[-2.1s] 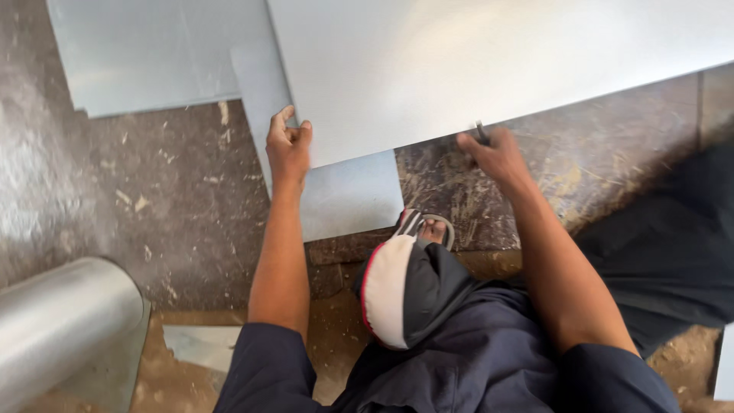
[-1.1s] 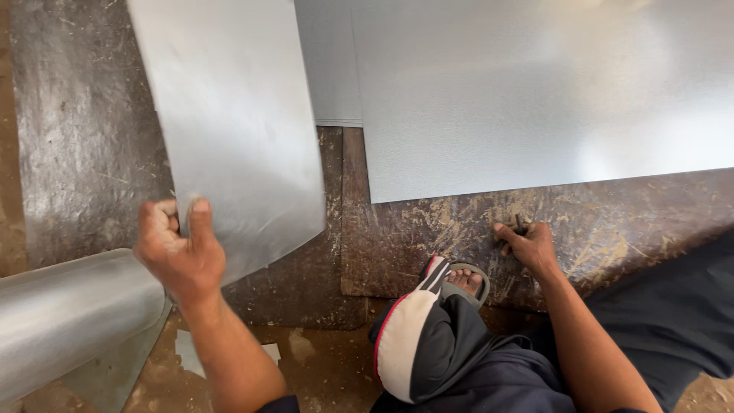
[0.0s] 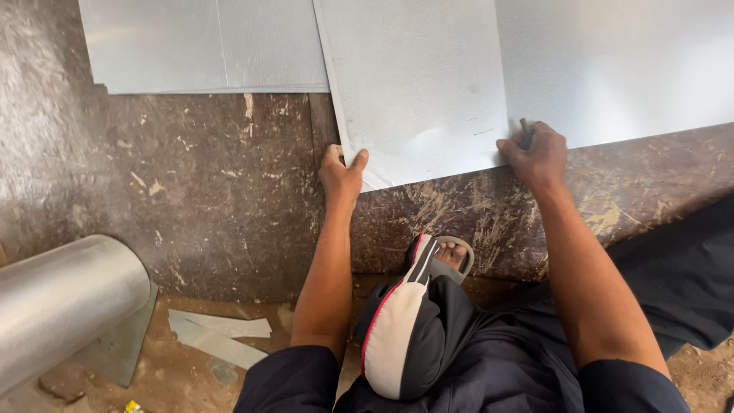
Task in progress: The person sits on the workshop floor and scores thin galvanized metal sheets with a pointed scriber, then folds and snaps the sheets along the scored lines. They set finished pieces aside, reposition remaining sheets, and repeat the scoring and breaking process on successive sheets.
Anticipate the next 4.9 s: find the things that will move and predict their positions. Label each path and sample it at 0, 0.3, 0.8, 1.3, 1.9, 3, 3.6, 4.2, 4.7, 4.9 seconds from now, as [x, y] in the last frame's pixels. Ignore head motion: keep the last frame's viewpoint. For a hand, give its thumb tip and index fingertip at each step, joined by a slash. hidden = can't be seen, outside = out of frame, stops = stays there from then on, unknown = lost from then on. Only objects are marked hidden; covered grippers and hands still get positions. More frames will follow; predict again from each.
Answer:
small rectangular metal template sheet: [415, 69] [409, 91] [417, 119] [422, 128] [421, 130] [416, 63] stops
dark pointed metal scriber: [525, 132] [513, 145] [528, 142] [533, 143] [534, 144] [540, 142] stops
left hand: [364, 150]/[352, 149] [355, 160]/[342, 162] [364, 188]/[350, 180] [382, 206]/[349, 180] [378, 201]/[349, 180] [368, 187]/[357, 178] stops
right hand: [498, 143]/[518, 144] [489, 154]/[512, 150] [502, 144]/[518, 158] [510, 147]/[520, 156] [513, 150]/[522, 157] [513, 147]/[527, 158] [517, 146]/[535, 162] stops

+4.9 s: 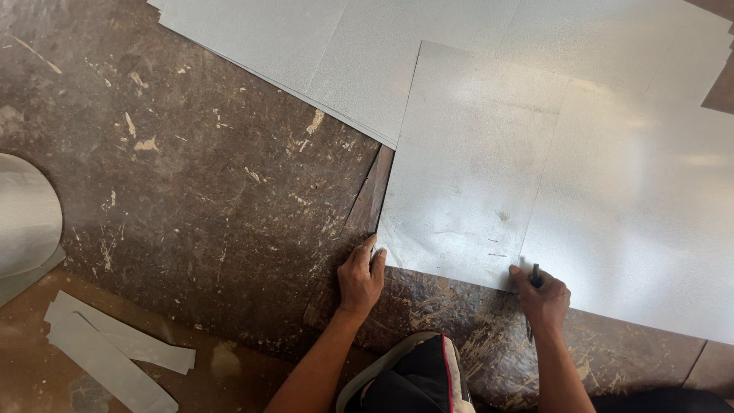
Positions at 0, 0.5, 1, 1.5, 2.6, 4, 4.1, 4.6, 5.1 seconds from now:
long galvanized metal sheet: [623, 204] [623, 204] [623, 204] [623, 204] [623, 204] [623, 204] [623, 204] [623, 204] [643, 250]
small rectangular metal template sheet: [473, 165] [460, 170] [455, 163] [466, 163] [466, 163] [466, 163] [466, 163] [471, 169] [531, 214]
dark pointed metal scriber: [534, 283] [520, 275] [513, 274] [575, 244] [531, 285] [543, 317] [529, 298] [515, 276] [560, 355]
left hand: [381, 252]/[374, 236] [373, 242]/[363, 225] [499, 235]/[513, 173] [499, 235]/[511, 176] [493, 232]/[507, 173] [476, 261]/[482, 218] [432, 245]/[423, 210] [381, 207]/[368, 204] [397, 203]/[388, 210]
right hand: [514, 270]/[522, 288] [505, 269]/[510, 289] [498, 266]/[505, 289] [581, 220]/[549, 237] [526, 278]/[519, 300] [534, 311]/[526, 299] [526, 303]/[521, 288] [505, 271]/[505, 287] [557, 325]/[556, 321]

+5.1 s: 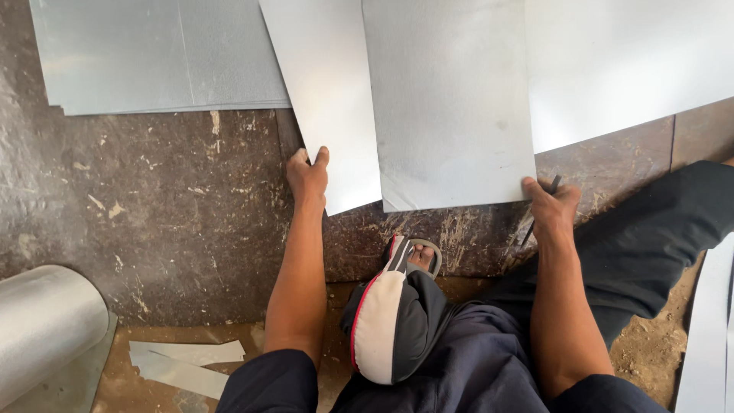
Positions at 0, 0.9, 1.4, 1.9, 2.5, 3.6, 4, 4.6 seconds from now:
long galvanized metal sheet: [562, 63] [508, 114] stops
small rectangular metal template sheet: [450, 92] [414, 128] [408, 145] [406, 133] [404, 91] [401, 91] [410, 123] [407, 144]
dark pointed metal scriber: [544, 204] [516, 173] [507, 177] [508, 176] [509, 178] stops
left hand: [326, 150]/[323, 160] [364, 182]/[333, 129] [359, 188]/[334, 140] [357, 190]/[334, 139] [357, 189]/[338, 141] [358, 188]/[339, 140] [360, 192]/[340, 142] [365, 189]/[343, 145]
right hand: [527, 179]/[529, 177] [496, 177]/[501, 171] [491, 181]/[492, 175] [490, 180]/[494, 178] [491, 179]/[495, 176] [489, 177]/[497, 176] [495, 182]/[499, 181] [492, 182]/[494, 180]

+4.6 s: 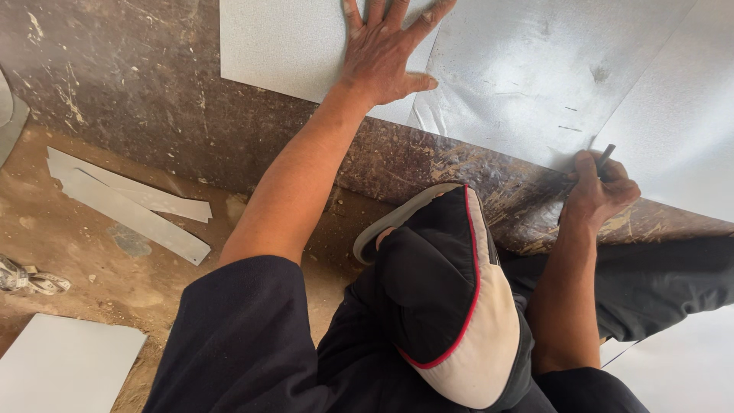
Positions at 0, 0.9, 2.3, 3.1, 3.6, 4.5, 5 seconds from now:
small rectangular metal template sheet: [539, 57] outside outside stops
dark pointed metal scriber: [599, 165] [599, 160] [601, 150] [621, 182] outside outside [593, 175]
left hand: [432, 82]/[452, 6] [429, 85]/outside [429, 85]/outside [565, 101]/outside [573, 107]/outside [565, 107]/[635, 10] [561, 103]/outside
right hand: [583, 156]/[584, 153] [584, 154]/[586, 152] [580, 138]/[588, 146] [634, 149]/[596, 176] outside outside [599, 164]/[580, 191]

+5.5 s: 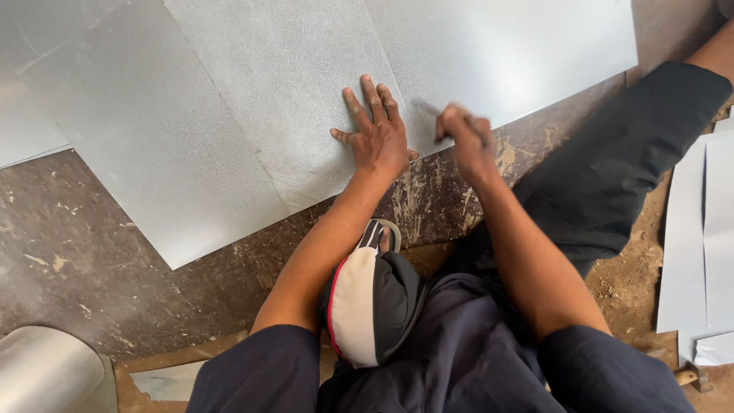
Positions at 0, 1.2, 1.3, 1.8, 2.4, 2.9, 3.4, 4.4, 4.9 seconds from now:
long galvanized metal sheet: [424, 46] [424, 46] [424, 46] [283, 38] [244, 108] [225, 102] stops
small rectangular metal template sheet: [287, 69] [287, 69] [303, 57] [388, 54] [371, 78] [378, 112] [379, 122] [356, 45] [355, 44]
dark pointed metal scriber: [459, 126] [406, 139] [417, 128] [490, 144] [493, 146] [494, 135] stops
left hand: [416, 156]/[378, 87] [334, 174]/[301, 144] [335, 174]/[301, 144] [308, 136]/[272, 108] [217, 150]/[179, 124] [336, 163]/[297, 114] [334, 154]/[297, 116] [331, 160]/[305, 111] [332, 160]/[306, 112]
right hand: [440, 111]/[437, 138] [414, 150]/[413, 147] [408, 135]/[410, 138] [473, 146]/[474, 158] [474, 144]/[473, 141] [474, 137]/[479, 131] [474, 133]/[478, 130] [475, 129]/[481, 125] [475, 128]/[481, 126]

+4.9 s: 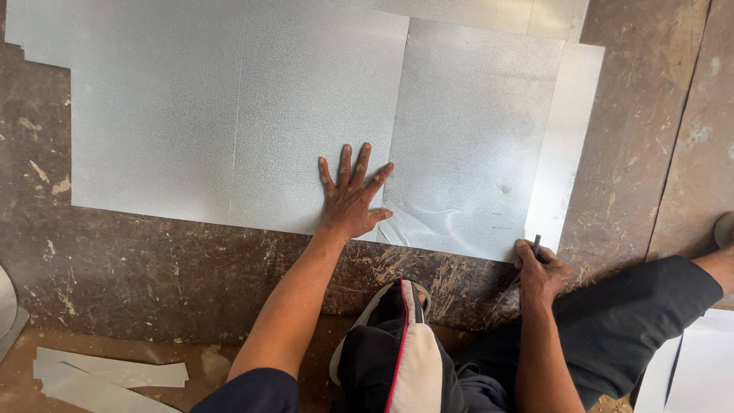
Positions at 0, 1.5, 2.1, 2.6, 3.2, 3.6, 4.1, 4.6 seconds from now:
small rectangular metal template sheet: [470, 138] [472, 137] [473, 139] [460, 169] [492, 135] stops
dark pointed metal scriber: [533, 252] [534, 253] [540, 254] [520, 243] [560, 257] [585, 137] [581, 79] [534, 244]
left hand: [391, 213]/[393, 166] [391, 214]/[393, 168] [390, 214]/[391, 167] [416, 193]/[416, 169] [492, 206]/[508, 137] [497, 208]/[518, 134] stops
right hand: [521, 242]/[524, 243] [522, 243]/[524, 243] [523, 240]/[528, 242] [505, 240]/[512, 252] [560, 234]/[538, 250] [599, 132]/[565, 147] [575, 56]/[561, 80] [528, 245]/[523, 263]

